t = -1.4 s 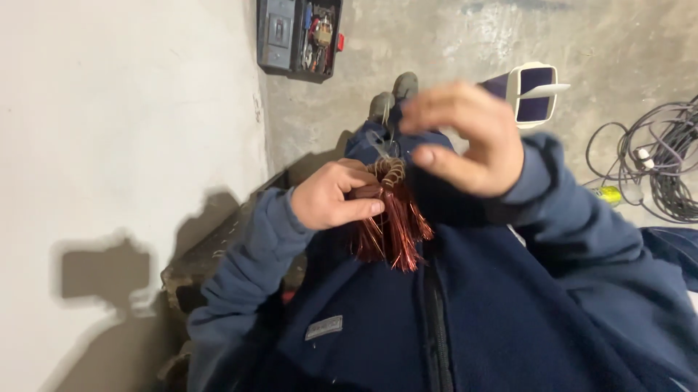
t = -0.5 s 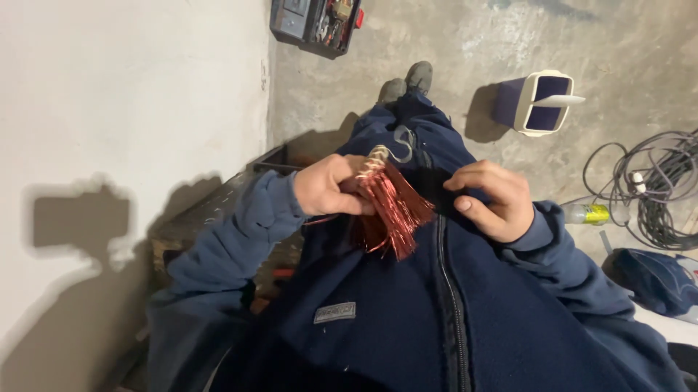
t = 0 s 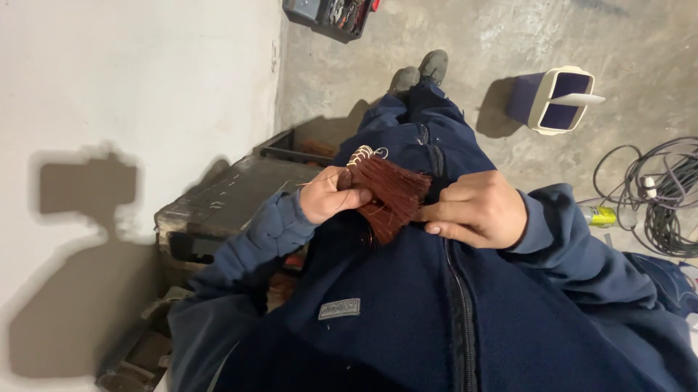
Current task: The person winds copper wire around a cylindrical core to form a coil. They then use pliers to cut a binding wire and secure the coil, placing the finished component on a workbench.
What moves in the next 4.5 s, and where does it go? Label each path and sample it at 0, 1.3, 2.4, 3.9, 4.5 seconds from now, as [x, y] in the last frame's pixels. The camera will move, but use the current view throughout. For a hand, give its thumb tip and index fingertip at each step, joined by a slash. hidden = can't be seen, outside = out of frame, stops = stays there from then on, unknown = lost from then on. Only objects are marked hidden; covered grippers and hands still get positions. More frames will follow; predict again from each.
copper wire coil bundle: [384, 194] [388, 137] [406, 135] [412, 132] [415, 133]
length of white binding string: [378, 152] [377, 140] [412, 150] [412, 164] [410, 164]
left hand: [365, 197]/[385, 187] [375, 148]/[388, 143] [402, 164]/[417, 143] stops
right hand: [431, 230]/[421, 215] [395, 166]/[400, 144] [431, 156]/[431, 145] [444, 199]/[422, 157] [430, 195]/[422, 160]

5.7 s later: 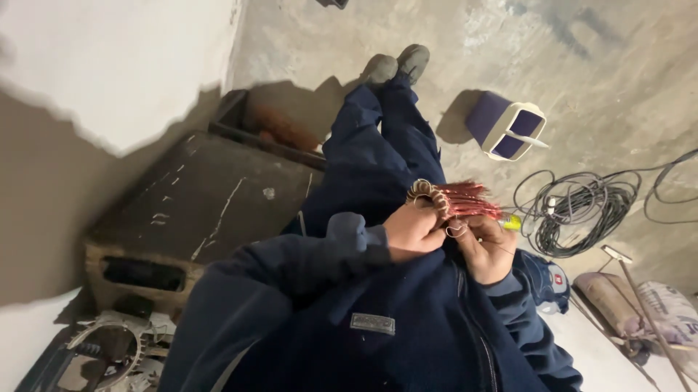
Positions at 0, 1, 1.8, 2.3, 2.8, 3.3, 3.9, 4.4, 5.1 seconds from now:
copper wire coil bundle: [453, 204] [510, 163] [336, 365] [325, 382] [321, 354] [317, 344] [304, 368] [304, 353] [306, 364]
length of white binding string: [457, 229] [556, 191] [343, 376] outside outside outside outside [254, 355] [230, 373]
left hand: [444, 234]/[457, 214] [499, 198]/[503, 182] [360, 369]/[345, 364] [351, 378]/[341, 383] [344, 343]/[333, 349] [340, 335]/[329, 340] [327, 362]/[316, 363] [323, 349]/[312, 352] [327, 362]/[327, 359]
right hand: [455, 225]/[455, 223] [602, 189]/[602, 178] outside/[329, 380] outside outside outside outside [209, 388]/[211, 368] outside

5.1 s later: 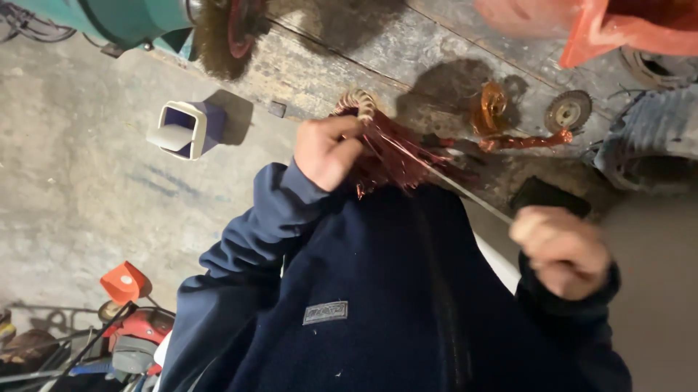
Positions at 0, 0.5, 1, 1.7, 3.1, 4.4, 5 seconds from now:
copper wire coil bundle: [387, 147] [389, 130] [387, 126] [381, 128] [398, 144] [382, 152] [417, 102]
length of white binding string: [474, 198] [434, 186] [446, 175] [443, 153] hidden hidden [318, 135]
left hand: [357, 149]/[357, 147] [355, 128]/[365, 126] [363, 129]/[370, 124] [376, 159]/[387, 144] [395, 144]/[388, 123] [339, 135]/[350, 111] [235, 176]/[235, 165]
right hand: [548, 256]/[549, 253] [467, 186]/[465, 188] [496, 182]/[491, 199] [552, 125]/[540, 138] [392, 165]/[399, 107] [403, 171]/[403, 119] [425, 121]/[425, 69]

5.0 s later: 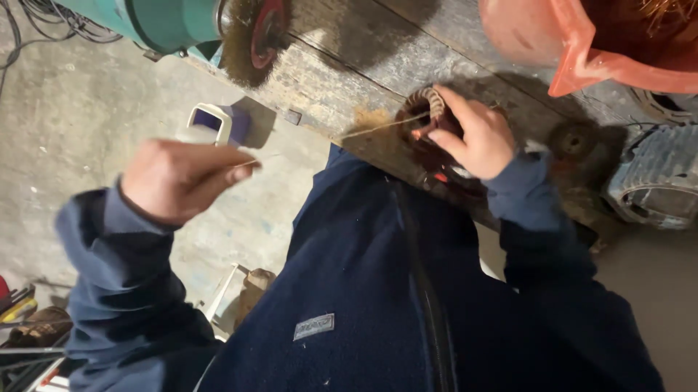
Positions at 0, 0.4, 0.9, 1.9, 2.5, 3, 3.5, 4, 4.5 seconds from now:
copper wire coil bundle: [425, 118] [401, 101] [417, 110] stops
red and black cutting pliers: [447, 176] [447, 176] [433, 171] [365, 186] [358, 181] [343, 160] [358, 173] [330, 188] [342, 188]
length of white binding string: [327, 139] [319, 148] [275, 146] [295, 173] [298, 178] [334, 160] hidden hidden hidden
left hand: [248, 169]/[250, 160] [232, 187]/[265, 200] [212, 168]/[247, 183] [253, 216]/[270, 222] [258, 222]/[273, 226] [373, 222]/[373, 218] [313, 204]/[311, 211] [197, 202]/[195, 199] [180, 151]/[177, 151]
right hand: [432, 135]/[435, 87] [404, 106]/[383, 74] [430, 193]/[447, 163] [378, 223]/[360, 201] [368, 218]/[358, 200] [359, 183]/[352, 170] [357, 197]/[353, 169] [340, 202]/[338, 180] [350, 204]/[356, 177]

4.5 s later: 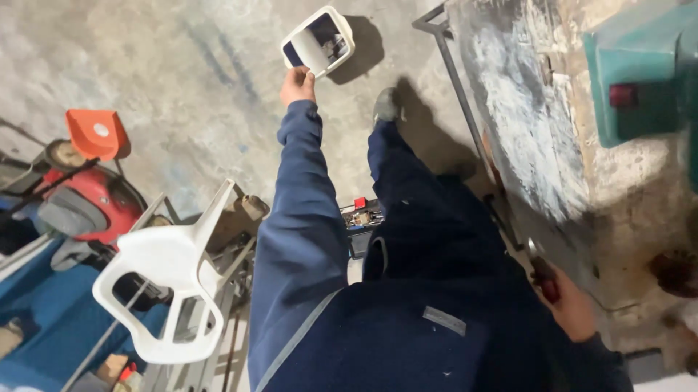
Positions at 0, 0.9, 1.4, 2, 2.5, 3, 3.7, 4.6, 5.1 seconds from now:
copper wire coil bundle: [676, 272] [676, 272] [676, 272] [676, 272] [676, 272] [677, 278] [681, 324] [658, 317] [642, 315]
red and black cutting pliers: [543, 274] [576, 293] [676, 237] [695, 228] stops
left hand: [312, 76]/[307, 73] [511, 269]/[518, 253] [666, 257]/[697, 220] outside outside [697, 300]/outside outside outside outside
right hand: [536, 289]/[551, 265] [565, 309]/[589, 289] [647, 369]/[664, 376] [615, 367]/[637, 382] [623, 369]/[648, 382] outside outside outside outside

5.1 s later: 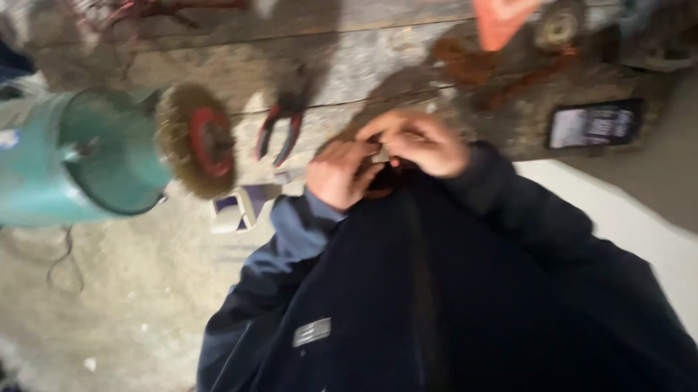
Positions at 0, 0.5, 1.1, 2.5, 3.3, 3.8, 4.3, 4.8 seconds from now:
copper wire coil bundle: [380, 169] [384, 156] [385, 171] [339, 175] [359, 181] [346, 173] [349, 173] [352, 171]
left hand: [377, 168]/[370, 153] [389, 200]/[384, 162] [371, 175]/[369, 155] [348, 199]/[337, 181] [359, 181]/[337, 161] [347, 165]/[336, 147] [356, 168]/[346, 148] [347, 164]/[341, 157]
right hand: [389, 140]/[386, 148] [375, 205]/[387, 197] [406, 246]/[417, 233] [421, 188]/[424, 173] [368, 217]/[376, 209] [374, 144]/[373, 135] [367, 182]/[365, 176] [375, 157]/[371, 146]

